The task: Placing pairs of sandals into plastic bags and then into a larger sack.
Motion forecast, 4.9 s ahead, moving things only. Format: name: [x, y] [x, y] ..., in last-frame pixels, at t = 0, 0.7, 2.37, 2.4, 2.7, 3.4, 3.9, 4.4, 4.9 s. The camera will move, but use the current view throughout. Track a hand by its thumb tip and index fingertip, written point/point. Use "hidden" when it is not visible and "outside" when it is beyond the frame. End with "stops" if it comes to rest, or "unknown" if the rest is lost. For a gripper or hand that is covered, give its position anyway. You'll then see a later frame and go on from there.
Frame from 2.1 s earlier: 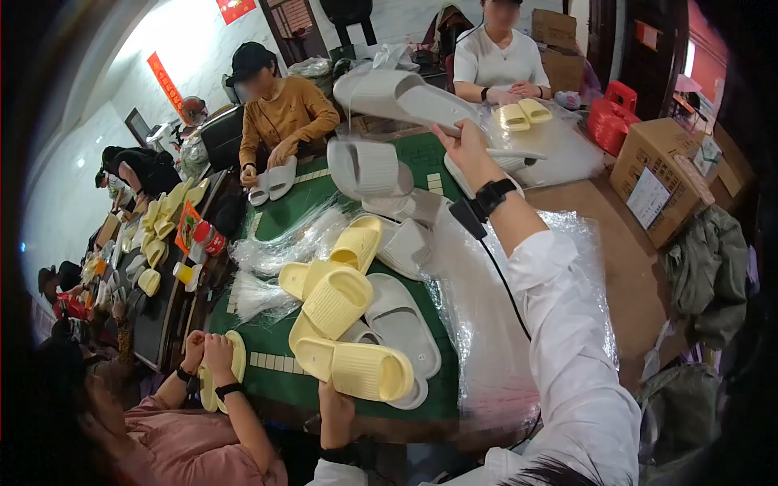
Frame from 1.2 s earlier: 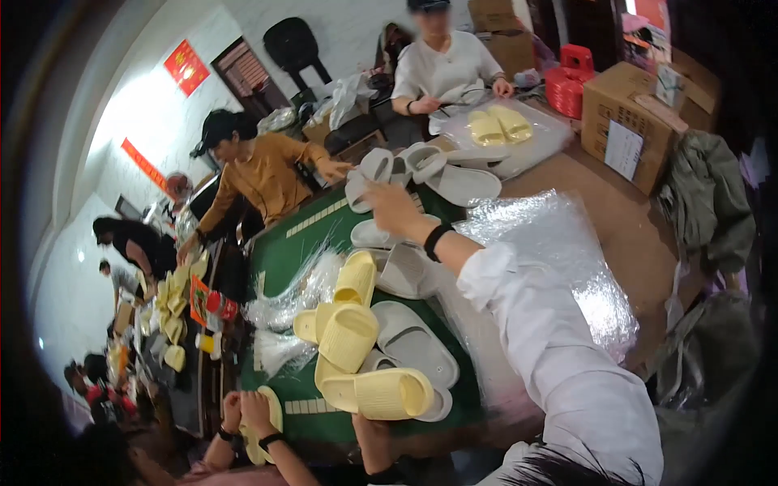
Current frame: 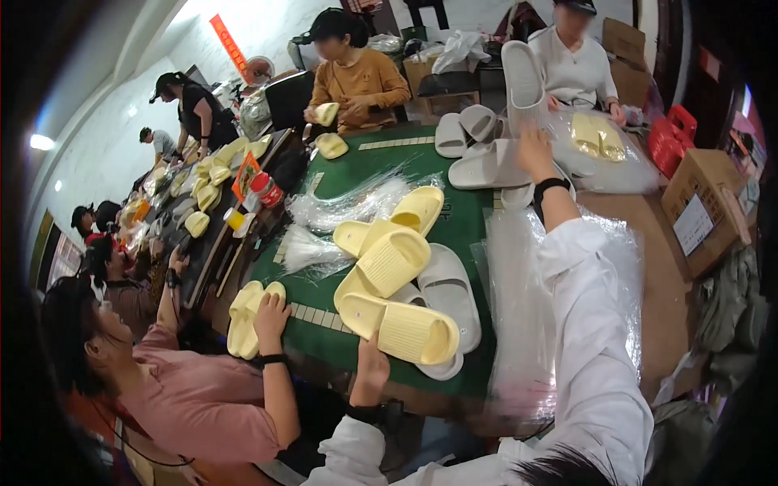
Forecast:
pair of yellow sandals: [396, 300] [406, 294] [567, 313] [567, 313] [567, 311] [664, 374] [670, 424] [636, 418] [579, 448]
left hand: [383, 332]/[379, 318] [416, 347]/[392, 332] [530, 374]/[552, 350] [528, 371]/[549, 347] [530, 357]/[536, 345] [555, 363]/[558, 353] [565, 344]/[565, 340] [546, 345]/[555, 333] [549, 307]/[539, 305]
right hand: [521, 146]/[524, 122] [426, 260]/[429, 254] [541, 324]/[547, 302] [537, 322]/[546, 298] [542, 306]/[567, 285] [650, 402]/[672, 364] [656, 450]/[672, 416] [621, 447]/[637, 408] [579, 468]/[571, 432]

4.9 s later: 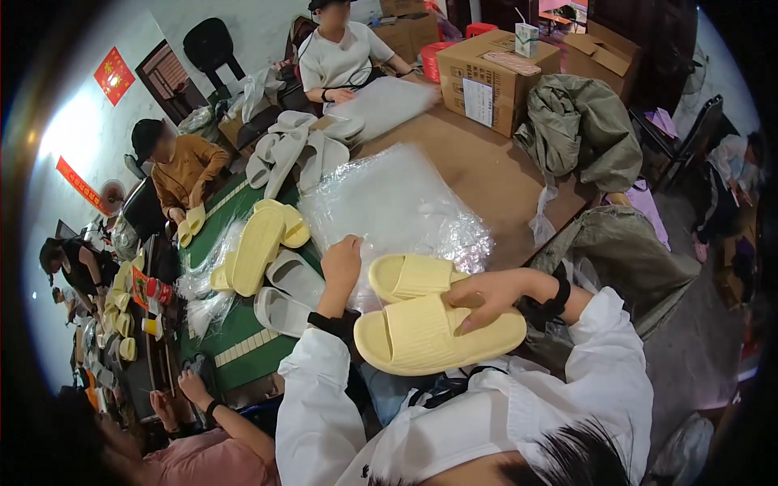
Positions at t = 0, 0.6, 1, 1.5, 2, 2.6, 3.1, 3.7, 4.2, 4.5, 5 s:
pair of yellow sandals: [432, 313] [452, 271] [447, 261] [415, 221] [397, 224] [419, 237] [453, 183] [485, 159] stops
pair of gray sandals: [289, 295] [289, 295] [289, 295] [289, 295] [289, 295] [289, 295] [289, 295] [289, 295] [289, 295] [294, 295] [272, 280]
clear plastic bag: [395, 221] [392, 222] [390, 233] [409, 231] [404, 227] [424, 235] [455, 190] [489, 164] stops
left hand: [359, 240]/[355, 244] [377, 246]/[375, 234] [414, 270]/[419, 237] [442, 300]/[461, 271] [419, 306]/[418, 282] [430, 299]/[433, 272] [444, 288]/[423, 251] [419, 301]/[406, 281] [310, 315]/[272, 314] [300, 317]/[287, 320] [295, 298]/[278, 290]
right hand: [467, 332]/[433, 310] [467, 271]/[456, 253] [454, 278]/[450, 259] [415, 237]/[411, 213] [445, 297]/[441, 284] [455, 262]/[432, 279] [493, 207]/[483, 205] [450, 234]/[454, 209] [448, 235]/[448, 208] [400, 290]/[389, 269] [394, 307]/[381, 286]

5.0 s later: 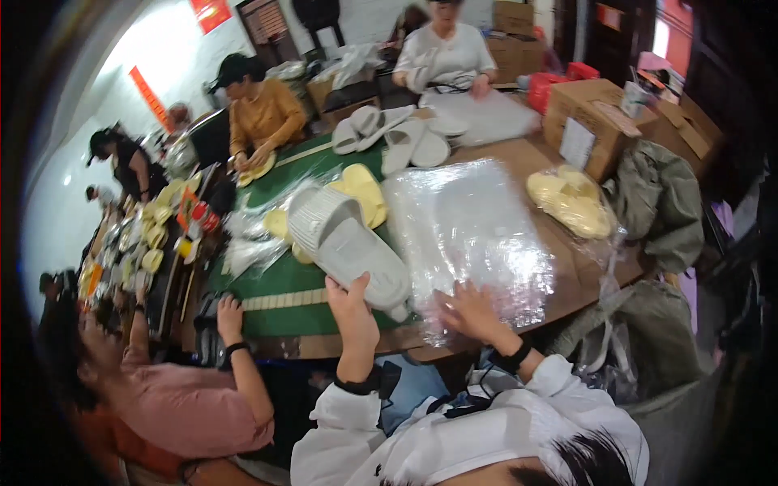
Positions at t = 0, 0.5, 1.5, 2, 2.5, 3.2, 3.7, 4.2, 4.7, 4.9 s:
pair of gray sandals: [349, 249] [493, 208] [470, 243] [478, 250] [516, 345] [514, 313] [505, 289] [484, 238] stops
left hand: [366, 274]/[349, 261] [459, 246]/[450, 224] [463, 318]/[465, 305] [450, 324]/[452, 302] [454, 311]/[455, 295] [451, 272]/[453, 252] [480, 295]/[493, 273] [464, 302]/[468, 270] [440, 321]/[457, 288] [439, 323]/[458, 291]
right hand: [446, 313]/[441, 289] [439, 316]/[434, 296] [457, 247]/[456, 244] [492, 266]/[489, 249] [558, 359]/[531, 345] [531, 322]/[526, 315] [498, 307]/[505, 296] [473, 266]/[479, 253] [469, 318]/[476, 315] [476, 317]/[482, 315]

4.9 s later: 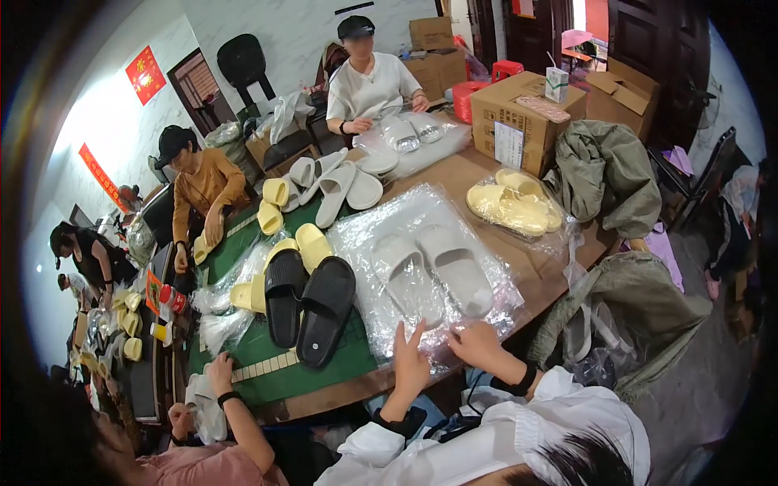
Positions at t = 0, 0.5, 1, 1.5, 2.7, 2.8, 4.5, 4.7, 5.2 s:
pair of gray sandals: [432, 273] [432, 273] [441, 270] [444, 269] [445, 274] [446, 273] [497, 179] stops
clear plastic bag: [430, 277] [428, 276] [447, 274] [447, 279] [448, 282] [449, 281] [501, 181] stops
left hand: [413, 355]/[422, 321] [426, 353]/[431, 321] [477, 351]/[495, 333] unknown
right hand: [446, 342]/[452, 337] [458, 336]/[466, 335] [497, 305]/[457, 312] [477, 301]/[459, 305] [480, 302]/[463, 304] [481, 302]/[464, 304] [535, 206]/[539, 195] [506, 247]/[509, 237] [432, 327]/[426, 313]

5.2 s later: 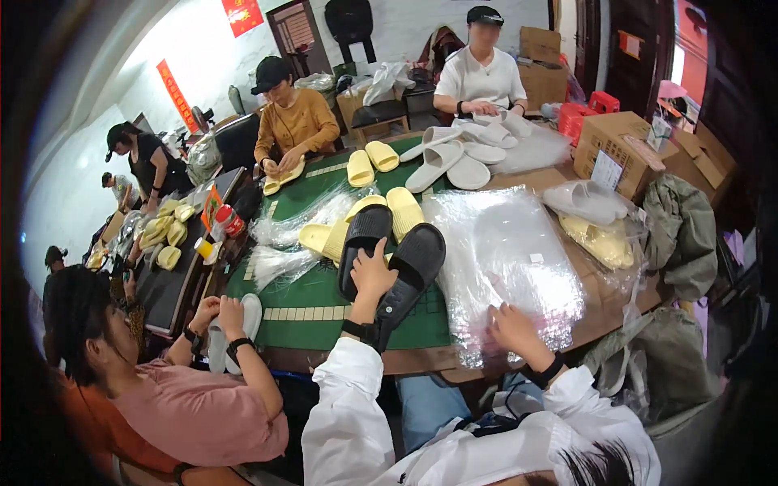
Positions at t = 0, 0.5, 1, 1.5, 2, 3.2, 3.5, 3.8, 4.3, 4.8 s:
pair of black sandals: [389, 261] [378, 266] [511, 263] [518, 271] [539, 272] [532, 265] [519, 269] [514, 268] [526, 296] [529, 350]
left hand: [392, 272]/[381, 239] [384, 257]/[379, 240] [487, 248]/[485, 225] [502, 302]/[485, 272] [487, 341]/[487, 318] [497, 341]/[491, 320] [496, 339]/[492, 323] [496, 335]/[493, 319] [505, 341]/[508, 316] [484, 321]/[481, 310]
right hand: [494, 323]/[493, 308] [483, 328]/[485, 310] [473, 319]/[480, 303] [467, 331]/[471, 317] [522, 283]/[519, 280] [519, 256]/[520, 250] [524, 265]/[526, 267] [509, 277]/[511, 260] [552, 315]/[540, 296] [558, 371]/[541, 358]

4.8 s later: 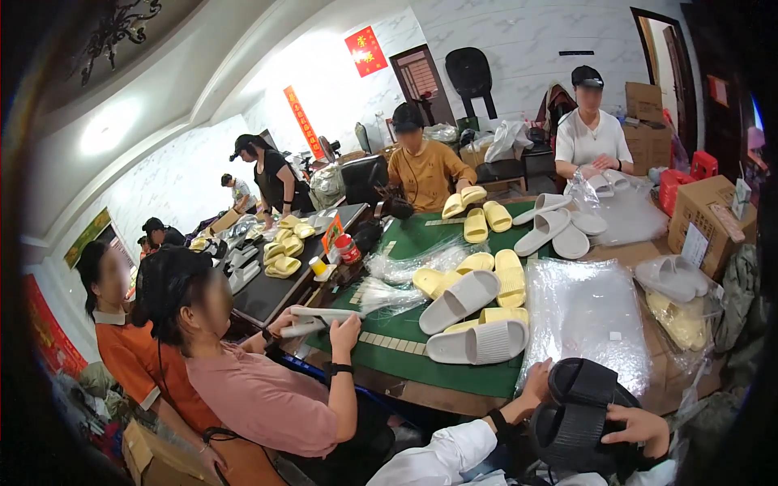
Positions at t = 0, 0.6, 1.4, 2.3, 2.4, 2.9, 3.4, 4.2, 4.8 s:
pair of black sandals: [586, 416] [580, 423] [602, 397] [611, 343] [606, 346] [593, 330] stops
clear plastic bag: [583, 328] [583, 328] [579, 328] [599, 342] [597, 344] [591, 344] [592, 342] [591, 334] [591, 335]
left hand: [558, 384]/[558, 374] [560, 367]/[562, 356] [580, 369]/[585, 359] [584, 396]/[590, 370] [568, 386]/[564, 356] [546, 394]/[556, 361] [554, 395]/[560, 362] [556, 397]/[564, 365] [563, 395]/[571, 363]
right hand: [604, 441]/[595, 427] [602, 438]/[593, 435] [600, 417]/[612, 397] [604, 366]/[617, 348] [599, 362]/[613, 346] [578, 352]/[589, 331] [595, 392]/[599, 392] [575, 394]/[578, 392] [577, 399]/[582, 389]

